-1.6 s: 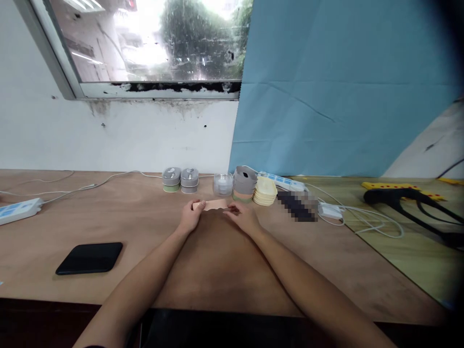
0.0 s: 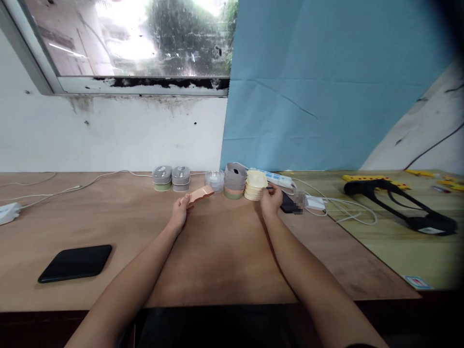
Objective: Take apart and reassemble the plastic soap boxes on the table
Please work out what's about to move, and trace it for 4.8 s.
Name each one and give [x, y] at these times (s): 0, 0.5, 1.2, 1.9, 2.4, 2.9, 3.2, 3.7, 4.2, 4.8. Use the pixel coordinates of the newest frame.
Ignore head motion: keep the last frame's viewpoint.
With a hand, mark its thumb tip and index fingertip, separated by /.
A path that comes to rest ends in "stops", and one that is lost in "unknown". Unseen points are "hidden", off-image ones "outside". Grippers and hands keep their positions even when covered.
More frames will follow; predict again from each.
peach plastic soap box cover: [201, 193] [201, 193] [201, 192] [202, 192] [202, 195] [227, 171] [244, 154] [233, 154] [235, 166] [235, 168]
left hand: [188, 194]/[193, 196] [188, 194]/[193, 197] [188, 195]/[191, 199] [188, 195]/[191, 197] [188, 194]/[202, 194] [196, 198]/[211, 201] [199, 200]/[210, 204] [202, 202]/[211, 205] [203, 203]/[211, 205] [201, 201]/[207, 203]
right hand: [264, 188]/[270, 184] [252, 191]/[266, 180] [253, 190]/[262, 179] [254, 189]/[255, 185] [224, 206]/[226, 194] unknown

